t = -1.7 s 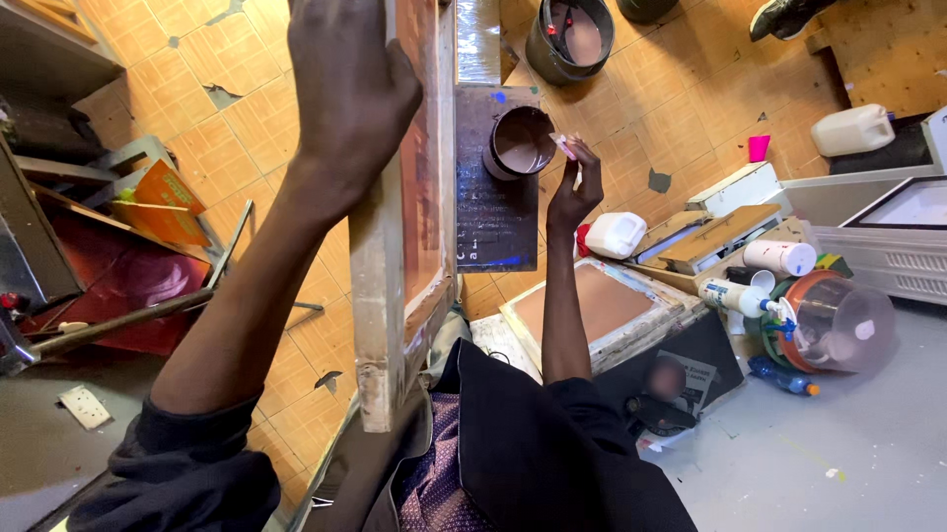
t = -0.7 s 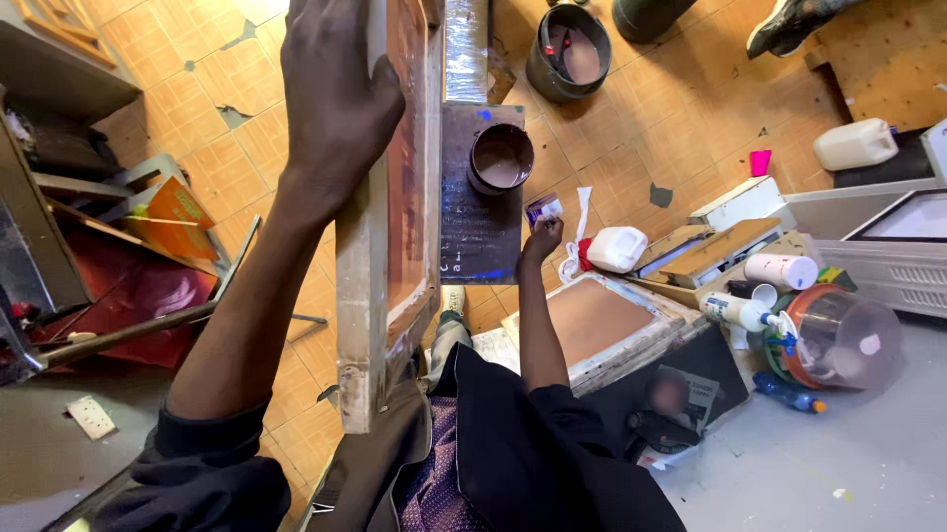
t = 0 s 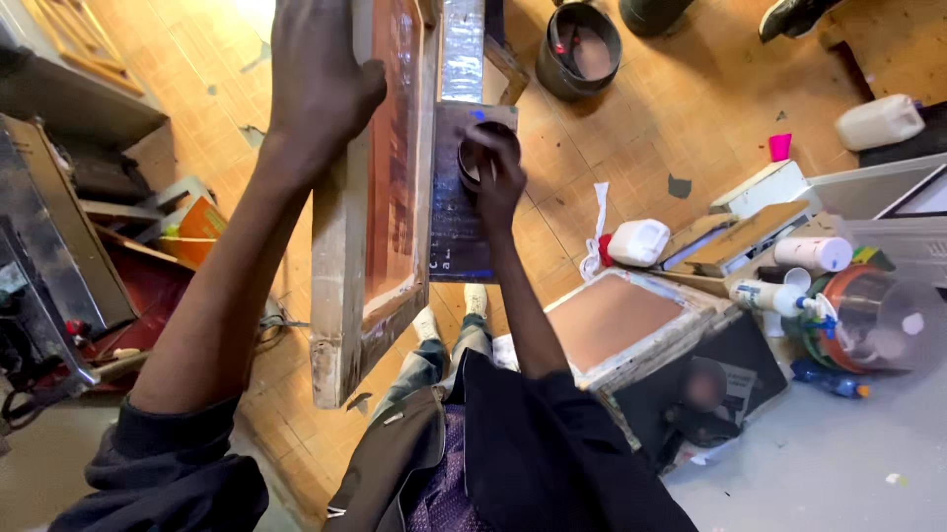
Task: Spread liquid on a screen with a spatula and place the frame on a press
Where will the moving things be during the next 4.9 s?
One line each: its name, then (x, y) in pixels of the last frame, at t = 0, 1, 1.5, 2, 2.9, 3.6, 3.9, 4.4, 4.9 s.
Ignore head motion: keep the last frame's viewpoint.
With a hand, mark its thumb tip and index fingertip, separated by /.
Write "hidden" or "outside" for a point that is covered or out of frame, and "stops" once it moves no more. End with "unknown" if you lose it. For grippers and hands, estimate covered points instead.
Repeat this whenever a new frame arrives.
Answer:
wooden screen-printing frame: (388, 163) (380, 156) (380, 157) (380, 159) (369, 177) (388, 187) (381, 177) (377, 173) (373, 169)
small flat card spatula: (482, 139) (406, 7) (398, 240) (503, 185) (574, 151) (476, 91) (414, 53) (408, 268) (514, 190)
right hand: (477, 148)/(473, 141) (422, 28)/(414, 3) (407, 245)/(397, 234) (504, 195)/(512, 183) (577, 163)/(578, 159) (441, 14)/(434, 16) (429, 71)/(416, 61) (419, 272)/(407, 267) (510, 202)/(524, 194)

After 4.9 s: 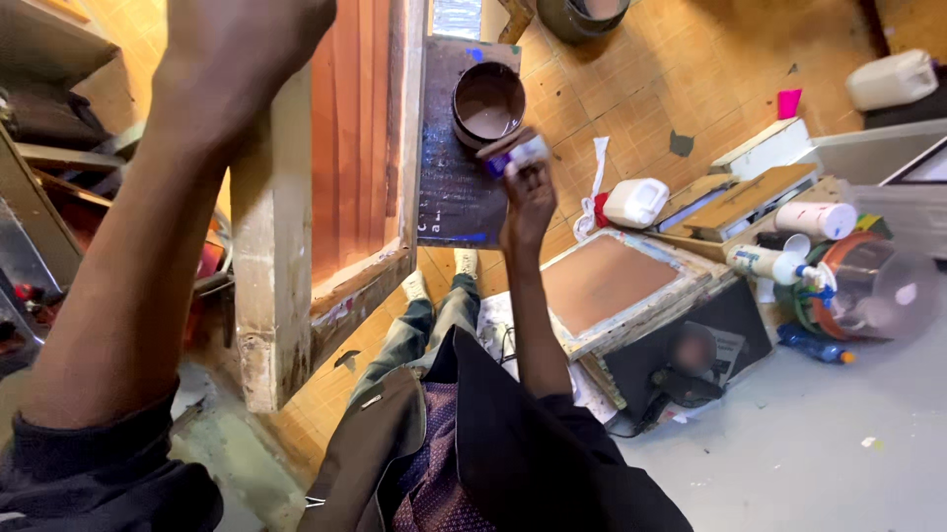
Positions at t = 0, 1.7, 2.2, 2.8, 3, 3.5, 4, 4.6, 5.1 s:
wooden screen-printing frame: (348, 126) (350, 122) (285, 100) (219, 83) (212, 88) (216, 70) (232, 79) (235, 88) (243, 104)
small flat card spatula: (512, 152) (422, 109) (394, 7) outside outside outside (348, 104) (370, 238) (534, 105)
left hand: (327, 61)/(323, 66) (277, 10)/outside (189, 33)/outside (104, 53)/outside (89, 58)/outside (91, 63)/outside (96, 57)/outside (103, 58)/outside (122, 65)/(62, 16)
right hand: (506, 165)/(522, 157) (436, 127)/(424, 110) (407, 19)/(392, 5) outside outside outside (364, 119)/(350, 103) (388, 248)/(379, 235) (530, 122)/(532, 116)

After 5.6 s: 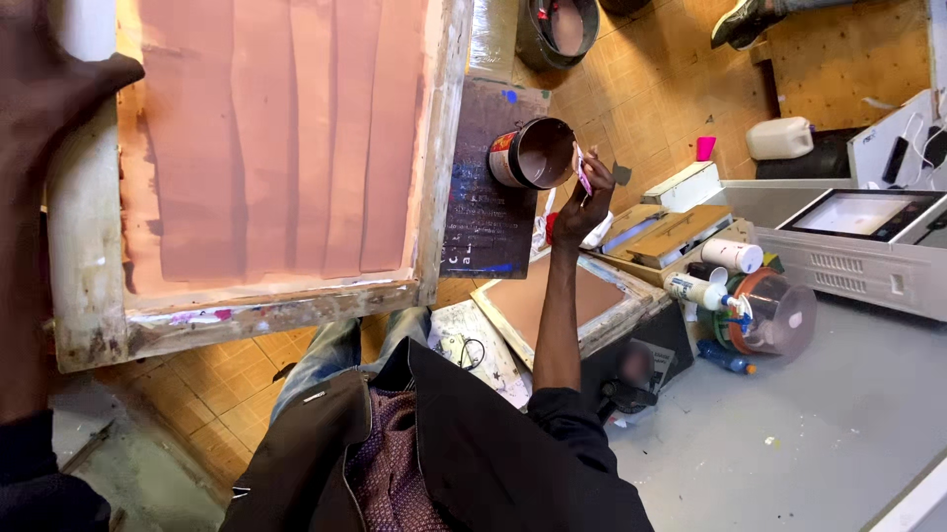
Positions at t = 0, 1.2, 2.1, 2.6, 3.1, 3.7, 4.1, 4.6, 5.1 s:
wooden screen-printing frame: (274, 118) (283, 124) (281, 116) (283, 122) (265, 116) (279, 122) (285, 127) (289, 134) (313, 140)
small flat card spatula: (582, 168) (448, 120) (401, 152) (432, 239) outside (365, 264) (503, 208) (597, 157) (603, 180)
left hand: (134, 61)/outside (137, 80)/outside (132, 76)/outside (137, 80)/outside (143, 89)/outside (147, 74)/(94, 14) (148, 74)/(98, 22) (168, 63)/(125, 7) (207, 59)/(158, 13)
right hand: (586, 178)/(583, 174) (455, 132)/(448, 115) (415, 163)/(403, 147) (438, 242)/(432, 233) outside (396, 286)/(371, 264) (508, 223)/(511, 217) (597, 159)/(597, 152) (611, 202)/(605, 182)

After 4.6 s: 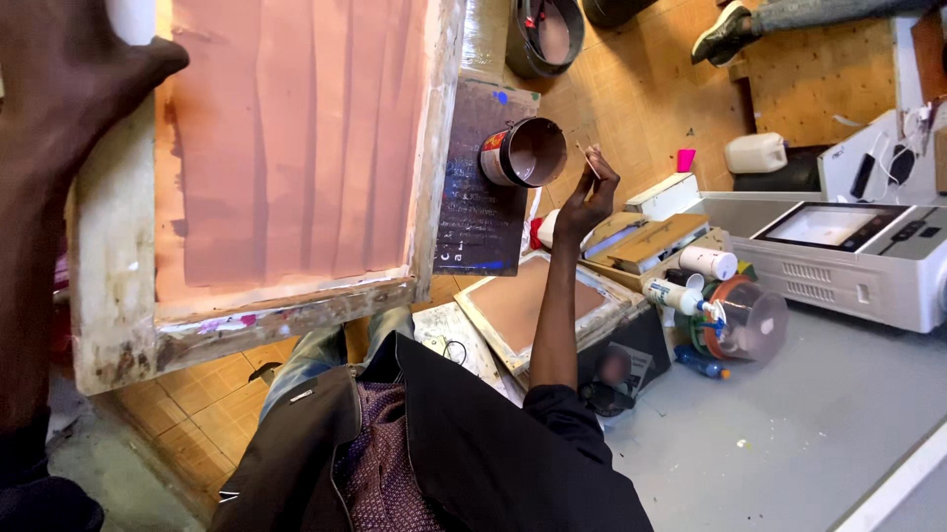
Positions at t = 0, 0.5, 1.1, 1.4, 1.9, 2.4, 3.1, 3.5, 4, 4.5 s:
wooden screen-printing frame: (289, 126) (316, 132) (322, 121) (304, 125) (321, 129) (317, 118) (344, 128) (349, 124) (346, 132) (358, 139)
small flat card spatula: (590, 161) (593, 185) (477, 58) outside (392, 273) (364, 289) (319, 316) outside outside (292, 345)
left hand: (169, 48)/outside (213, 46)/outside (226, 67)/outside (209, 61)/outside (211, 55)/(160, 11) (229, 71)/outside (250, 70)/outside (260, 76)/outside (250, 74)/outside (252, 75)/outside
right hand: (590, 163)/(590, 156) (601, 206)/(595, 187) outside outside (413, 275)/(401, 265) outside (359, 310)/(336, 298) outside outside (340, 333)/(310, 328)

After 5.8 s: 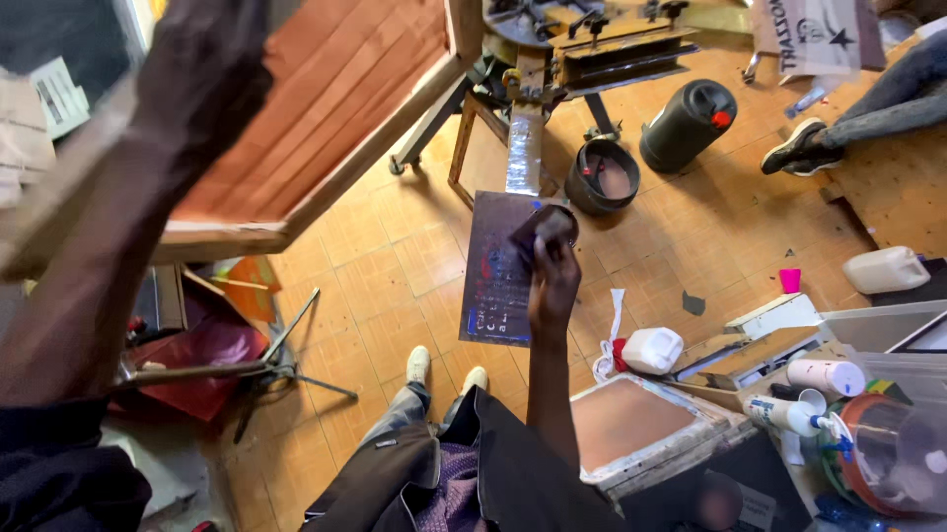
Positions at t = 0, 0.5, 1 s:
wooden screen-printing frame: (303, 103) (321, 127) (391, 192)
small flat card spatula: (542, 231) (594, 160) (605, 319)
left hand: (243, 67)/(256, 17) (229, 55)/outside (333, 88)/(416, 66)
right hand: (538, 240)/(551, 223) (573, 187)/(589, 160) (580, 319)/(591, 303)

